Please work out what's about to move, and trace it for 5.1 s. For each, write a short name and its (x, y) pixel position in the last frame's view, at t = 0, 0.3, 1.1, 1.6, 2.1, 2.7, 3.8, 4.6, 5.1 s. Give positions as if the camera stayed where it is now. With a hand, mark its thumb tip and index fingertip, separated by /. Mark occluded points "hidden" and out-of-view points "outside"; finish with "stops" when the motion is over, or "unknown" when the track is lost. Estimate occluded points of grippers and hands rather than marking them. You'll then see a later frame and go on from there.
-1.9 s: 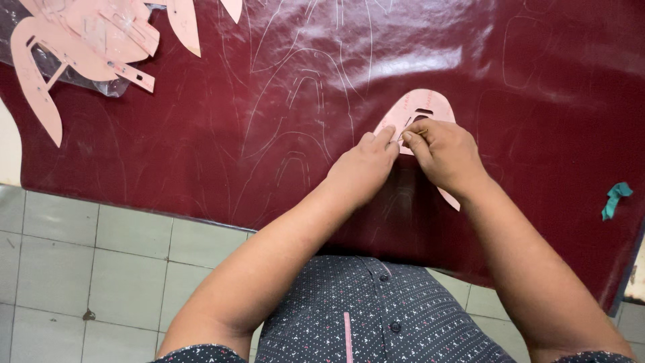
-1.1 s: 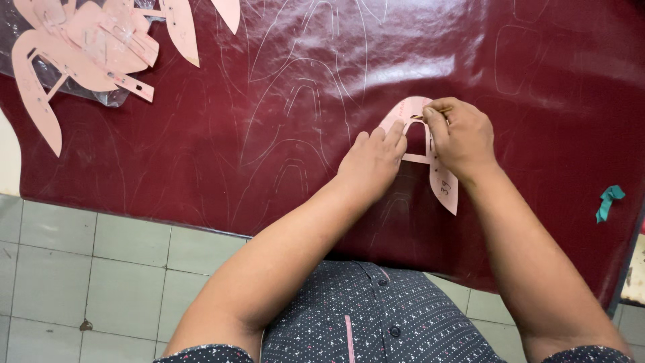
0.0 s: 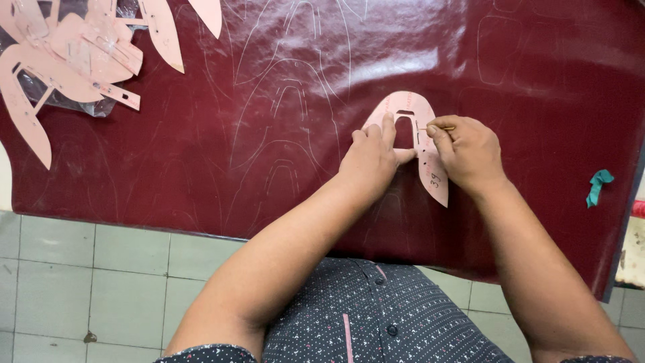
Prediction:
pink A-shaped shoe pattern template: (404, 137) (403, 137) (403, 137) (400, 138) (401, 137) (387, 139) (381, 165) (427, 61) (404, 69)
thin gold marking pen: (439, 129) (438, 138) (448, 163) (405, 150) (386, 156) (443, 192) (487, 199) (465, 111) (475, 99)
left hand: (391, 157)/(415, 151) (390, 157)/(413, 151) (384, 150)/(403, 134) (367, 151)/(380, 122) (368, 151)/(381, 121) (339, 181)/(329, 143) (353, 185)/(356, 167) (395, 142)/(396, 129) (352, 94)/(361, 66)
right hand: (431, 128)/(433, 125) (430, 140)/(432, 136) (445, 161)/(445, 158) (405, 154)/(402, 148) (387, 160)/(387, 154) (434, 198)/(442, 171) (457, 194)/(438, 187) (449, 116)/(449, 117) (459, 106)/(462, 97)

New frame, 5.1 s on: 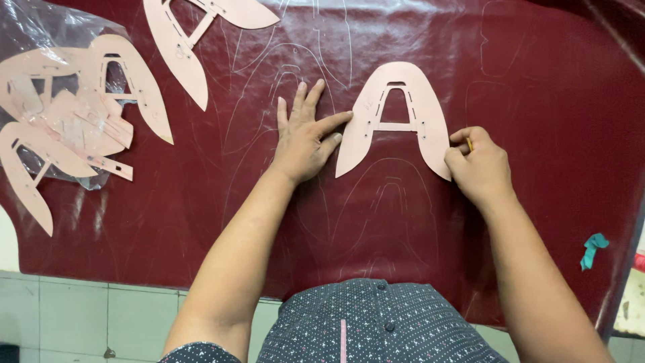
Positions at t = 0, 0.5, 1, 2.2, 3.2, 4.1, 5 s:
pink A-shaped shoe pattern template: (395, 115) (402, 119) (400, 126) (401, 128) (405, 129) (387, 130) (388, 128)
thin gold marking pen: (469, 144) (479, 163) (478, 170) (481, 170) (488, 228) (491, 237) (491, 237)
small green cloth: (593, 249) (593, 249) (593, 249) (593, 249) (593, 249) outside outside
small plastic bottle with red label: (640, 263) (640, 263) (640, 263) (640, 263) (640, 263) (640, 263) outside
left hand: (343, 143)/(351, 115) (351, 152)/(357, 123) (345, 149)/(354, 128) (350, 155)/(355, 129) (402, 185)/(410, 146) (389, 181)/(394, 150) (392, 181)/(396, 149)
right hand: (452, 152)/(456, 140) (453, 160)/(457, 142) (450, 170)/(453, 153) (449, 173)/(453, 154) (481, 235)/(491, 220) outside outside

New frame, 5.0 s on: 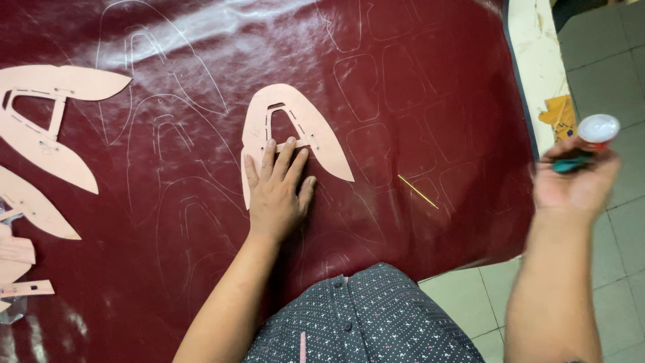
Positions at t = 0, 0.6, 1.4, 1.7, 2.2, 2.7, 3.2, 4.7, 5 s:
thin gold marking pen: (417, 192) (417, 192) hidden hidden hidden hidden hidden (406, 175) (408, 171)
small green cloth: (570, 163) (562, 129) (360, 127) (351, 132) (350, 148) (348, 144) (356, 164) (426, 95) (426, 95)
small plastic bottle with red label: (598, 134) (521, 124) (496, 130) stops
left hand: (313, 180)/(302, 149) (314, 180)/(304, 150) (316, 180)/(310, 150) (317, 180)/(311, 152) (317, 181)/(309, 152) (316, 181)/(309, 152) (315, 182)/(309, 152) (263, 189)/(253, 158) (261, 189)/(250, 160)
right hand: (611, 134)/(597, 132) (547, 124)/(557, 122) (361, 137)/(362, 133) (360, 134)/(361, 135) (359, 160)/(358, 156) (356, 160)/(354, 156) (368, 173)/(368, 172) (409, 180)/(418, 175) (409, 175)/(413, 167)

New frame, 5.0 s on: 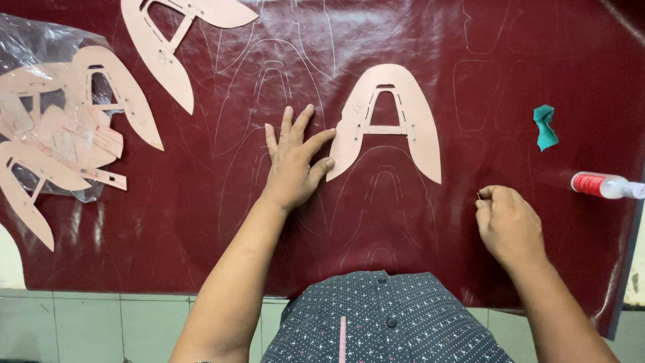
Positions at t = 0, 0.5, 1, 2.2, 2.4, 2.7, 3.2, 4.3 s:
thin gold marking pen: (481, 197) (470, 185) hidden hidden hidden hidden hidden hidden
left hand: (333, 164)/(334, 134) (333, 163)/(338, 137) (336, 164)/(338, 137) (333, 178)/(335, 138) (334, 178)/(336, 138) (333, 177)/(336, 138) (321, 165)/(332, 133) (335, 178)/(337, 139)
right hand: (480, 202)/(486, 195) (447, 180)/(457, 159) (438, 175)/(442, 150) (434, 180)/(442, 148) stops

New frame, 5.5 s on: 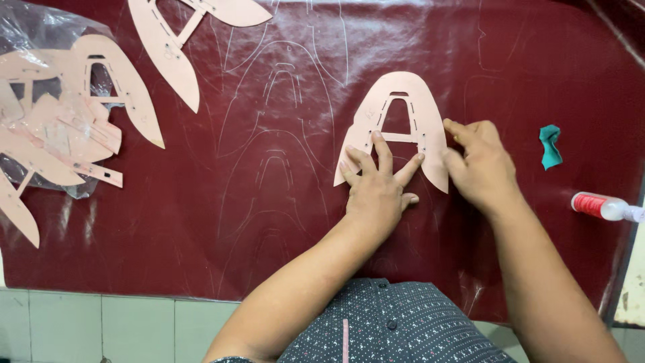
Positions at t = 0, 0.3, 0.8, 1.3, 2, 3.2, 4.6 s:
left hand: (413, 202)/(423, 155) (355, 172)/(359, 134) (341, 164)/(346, 136) (337, 167)/(342, 144) (340, 168)/(344, 147) (423, 204)/(433, 158) (299, 107)/(298, 94)
right hand: (445, 150)/(447, 121) (432, 168)/(442, 131) (432, 169)/(442, 135) (432, 169)/(442, 134) (437, 169)/(442, 133) (443, 141)/(440, 125) (430, 140)/(430, 118)

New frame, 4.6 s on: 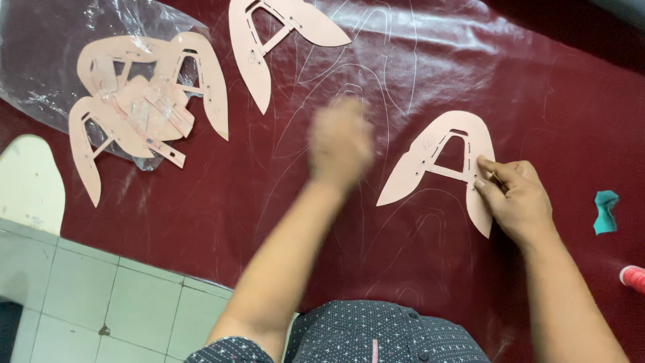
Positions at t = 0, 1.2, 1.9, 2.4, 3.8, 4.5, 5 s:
pink A-shaped shoe pattern template: (450, 163) (450, 162) (454, 162) (449, 164) (439, 169) stops
pink A-shaped shoe pattern template: (99, 140) (99, 140) (97, 137) (373, 64) (473, 80) (473, 88) (472, 88)
left hand: (359, 129)/(360, 117) (229, 134)/(215, 118) (155, 143)/(145, 141) (397, 133)/(395, 109) (402, 114)/(419, 81) (401, 127)/(419, 87) (415, 164)/(423, 151)
right hand: (479, 183)/(482, 161) (479, 182)/(484, 161) (481, 181)/(488, 162) (479, 185)/(482, 163) (468, 189)/(470, 166) stops

